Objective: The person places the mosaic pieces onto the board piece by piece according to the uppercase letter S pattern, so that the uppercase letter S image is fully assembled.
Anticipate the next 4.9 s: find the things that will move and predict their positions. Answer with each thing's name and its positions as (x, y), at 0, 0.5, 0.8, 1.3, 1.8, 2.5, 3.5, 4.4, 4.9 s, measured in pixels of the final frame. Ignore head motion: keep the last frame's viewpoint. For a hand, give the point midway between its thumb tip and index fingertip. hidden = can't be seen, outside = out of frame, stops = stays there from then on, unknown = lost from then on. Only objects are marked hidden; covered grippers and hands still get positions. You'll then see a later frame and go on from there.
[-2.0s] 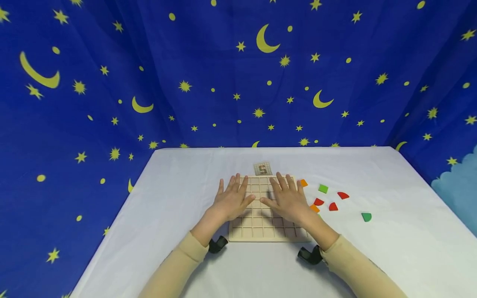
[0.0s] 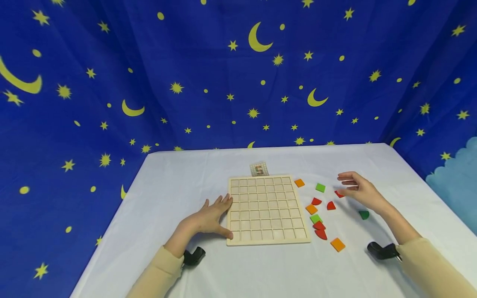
red quarter-circle mosaic piece: (339, 194) (339, 194) (338, 195) (337, 196) (339, 189) (340, 175) (313, 166) (286, 168) (274, 171)
right hand: (338, 182) (335, 191) (335, 194) (333, 193) (338, 186) (339, 173) (311, 164) (285, 167) (273, 170)

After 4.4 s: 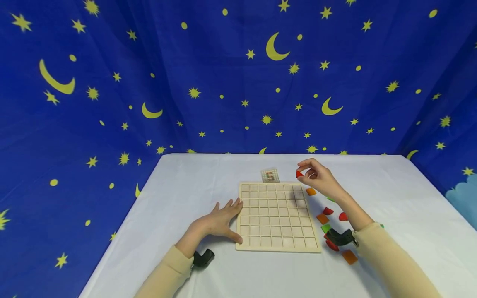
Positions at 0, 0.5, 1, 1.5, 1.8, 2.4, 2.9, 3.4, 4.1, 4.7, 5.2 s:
red quarter-circle mosaic piece: (299, 175) (287, 177) (281, 180) (279, 188) (280, 192) stops
right hand: (297, 173) (285, 176) (279, 179) (276, 186) (276, 191) (275, 194) (276, 192) (286, 180) (310, 178) (314, 182) (310, 188)

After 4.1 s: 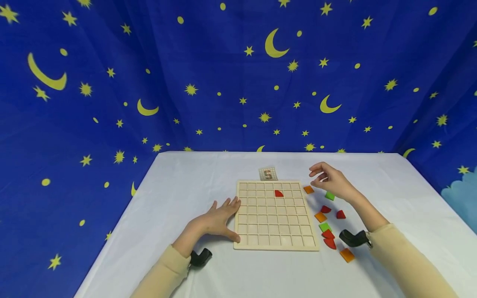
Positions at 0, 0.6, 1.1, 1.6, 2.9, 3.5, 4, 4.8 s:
orange square mosaic piece: (309, 190) (309, 190) (309, 190) (309, 190) (315, 176) (314, 173) (306, 173) (286, 177)
right hand: (309, 177) (312, 181) (308, 186) (308, 188) (316, 175) (316, 172) (307, 172) (287, 176)

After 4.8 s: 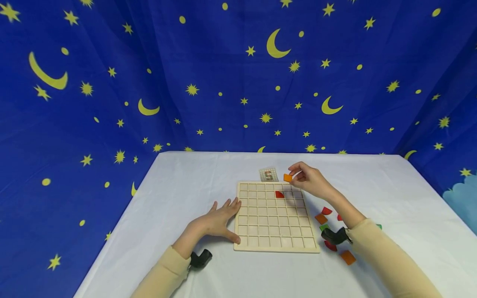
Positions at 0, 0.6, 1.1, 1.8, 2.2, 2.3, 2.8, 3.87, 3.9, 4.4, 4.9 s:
orange square mosaic piece: (288, 178) (278, 181) (273, 184) (270, 191) stops
right hand: (288, 177) (279, 180) (273, 183) (270, 190) (270, 191) (269, 192) (269, 192) (295, 172) (296, 173) (317, 178) (326, 192)

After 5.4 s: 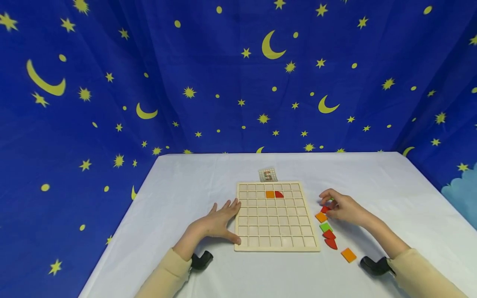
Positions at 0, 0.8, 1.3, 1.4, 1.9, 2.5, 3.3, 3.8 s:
red quarter-circle mosaic piece: (325, 209) (322, 207) (320, 208) (319, 208) (318, 208) (318, 206) (307, 183) (286, 179)
right hand: (321, 206) (321, 204) (319, 206) (318, 206) (315, 207) (315, 205) (306, 183) (284, 178)

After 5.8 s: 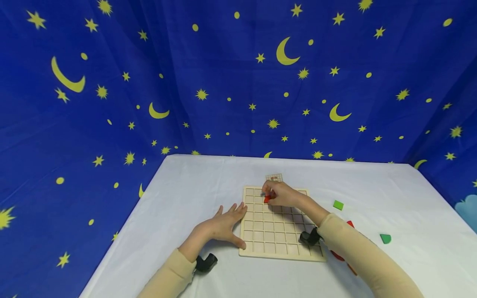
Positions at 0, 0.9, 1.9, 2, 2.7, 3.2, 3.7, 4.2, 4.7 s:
light green square mosaic piece: (338, 205) (338, 205) (338, 205) (338, 205) (338, 205) (338, 205) (339, 203) (339, 201) (340, 190)
right hand: (264, 199) (265, 190) (323, 176) (327, 177) (341, 191) (338, 198) (336, 204) (337, 200) (338, 189)

